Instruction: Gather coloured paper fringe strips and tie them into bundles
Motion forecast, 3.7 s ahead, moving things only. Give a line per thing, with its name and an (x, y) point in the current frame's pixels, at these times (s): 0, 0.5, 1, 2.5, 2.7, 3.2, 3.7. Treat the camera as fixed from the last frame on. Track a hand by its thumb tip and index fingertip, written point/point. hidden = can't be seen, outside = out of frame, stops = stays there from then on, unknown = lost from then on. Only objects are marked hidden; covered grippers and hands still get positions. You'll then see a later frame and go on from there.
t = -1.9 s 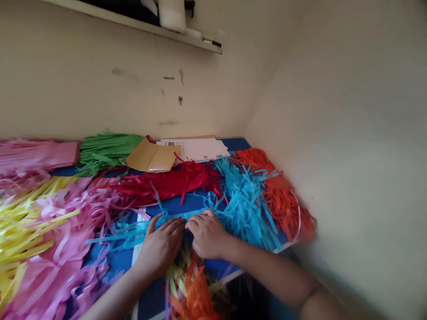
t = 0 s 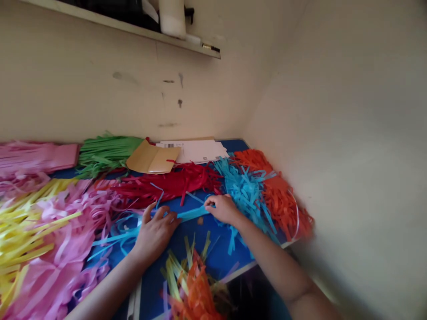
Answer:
left hand: (174, 221)/(182, 222) (181, 223)/(182, 222) (172, 223)/(177, 225) (181, 216)/(181, 216) (182, 214)/(181, 216) (170, 222)/(173, 223) (174, 219)/(181, 219)
right hand: (208, 206)/(205, 205) (191, 217)/(195, 218) (193, 218)/(194, 219) (197, 211)/(199, 213) stops

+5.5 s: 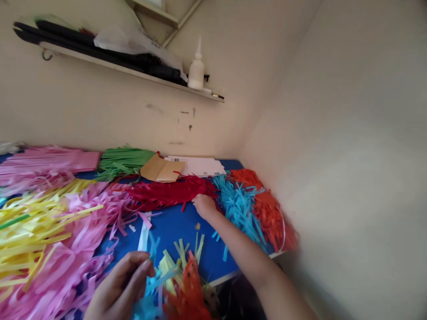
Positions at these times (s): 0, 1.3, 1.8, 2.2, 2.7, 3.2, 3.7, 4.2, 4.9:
blue paper fringe strip: (151, 284) hidden (140, 290) (172, 284) (176, 267) (176, 266) (179, 264) stops
right hand: (194, 203)/(192, 205) (177, 248)/(172, 247) (174, 233)/(171, 233) (183, 263)/(185, 250) (191, 262)/(189, 260) (188, 272)/(191, 268) (195, 267)/(193, 272) (197, 269)/(196, 273) (194, 275)/(195, 279)

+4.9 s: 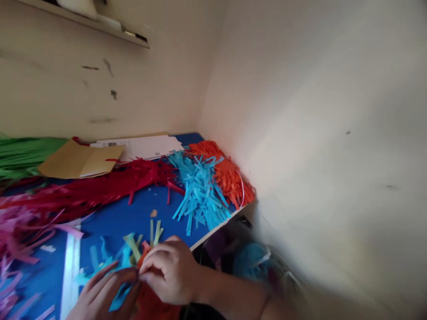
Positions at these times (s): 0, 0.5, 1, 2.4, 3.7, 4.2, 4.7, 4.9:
blue paper fringe strip: (117, 276) (135, 289) (155, 303) outside hidden (134, 259) stops
white string: (243, 190) (244, 194) (135, 247) (140, 279) (233, 231) (230, 178) stops
multicoloured tassel bundle: (152, 298) (152, 298) (152, 298) (152, 298) hidden (105, 284) hidden hidden
right hand: (139, 277)/(142, 280) (247, 176)/(246, 179) (143, 271)/(146, 271) (130, 287)/(130, 297) (237, 144)/(230, 152) (141, 189)/(145, 191) (153, 162)/(151, 162) (140, 187)/(138, 184)

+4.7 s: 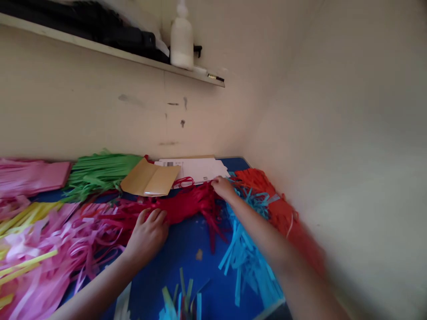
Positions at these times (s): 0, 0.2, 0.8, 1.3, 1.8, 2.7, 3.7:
red paper fringe strip: (181, 204) (175, 209) (179, 209) (181, 209) (175, 213) (177, 210) (177, 208)
left hand: (166, 224)/(168, 224) (165, 223)/(167, 224) (181, 223)/(176, 220) (168, 219)/(169, 224) (162, 207)/(162, 209) (164, 202)/(162, 203) (167, 206)/(164, 213)
right hand: (206, 187)/(202, 186) (192, 214)/(190, 209) (189, 218)/(191, 217) (188, 196)/(185, 188) (185, 199)/(187, 201) (186, 193)/(189, 192) (187, 203)/(185, 203)

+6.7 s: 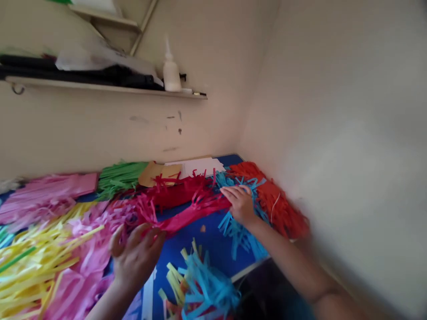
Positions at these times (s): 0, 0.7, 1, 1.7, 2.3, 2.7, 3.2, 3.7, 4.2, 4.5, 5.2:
red paper fringe strip: (190, 214) (188, 230) (186, 232) (192, 234) (191, 236) (188, 244) (188, 242) (189, 241) (188, 242) (188, 242) (187, 238)
left hand: (154, 238)/(164, 237) (181, 234)/(186, 237) (166, 233)/(177, 226) (183, 244)/(187, 243) (181, 244)/(185, 243) (182, 245)/(177, 236) (180, 242)/(180, 241) (185, 241)/(182, 238) (180, 237)/(175, 246) (179, 238)/(175, 241) (175, 247)/(183, 244)
right hand: (233, 201)/(221, 189) (196, 234)/(191, 230) (199, 230)/(193, 229) (199, 237)/(198, 238) (198, 237)/(199, 235) (199, 235)/(200, 234) (196, 235)/(198, 235) (191, 237)/(193, 234) (192, 234)/(196, 232) (195, 231)/(200, 230) (203, 239)/(196, 238)

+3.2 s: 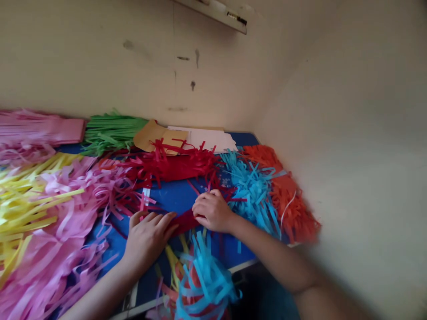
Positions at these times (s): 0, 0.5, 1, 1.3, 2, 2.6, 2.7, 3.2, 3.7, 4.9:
red paper fringe strip: (184, 221) (185, 221) (183, 220) (184, 220) (183, 217) (181, 216) (181, 215) (185, 212) (179, 214) (180, 212)
left hand: (175, 221)/(174, 218) (181, 221)/(178, 216) (175, 215)/(168, 222) (174, 215)/(169, 216) (169, 225)/(178, 222) (169, 214)/(162, 224) (169, 214)/(161, 225) (162, 219)/(170, 219) (168, 219)/(171, 218) (164, 216)/(163, 220)
right hand: (194, 216)/(196, 216) (188, 216)/(190, 213) (189, 213)/(194, 211) (193, 210)/(198, 209) (201, 221)/(193, 219) (193, 209)/(200, 210) (193, 209)/(200, 210) (203, 196)/(204, 196) (188, 212)/(186, 212) (193, 205)/(197, 206)

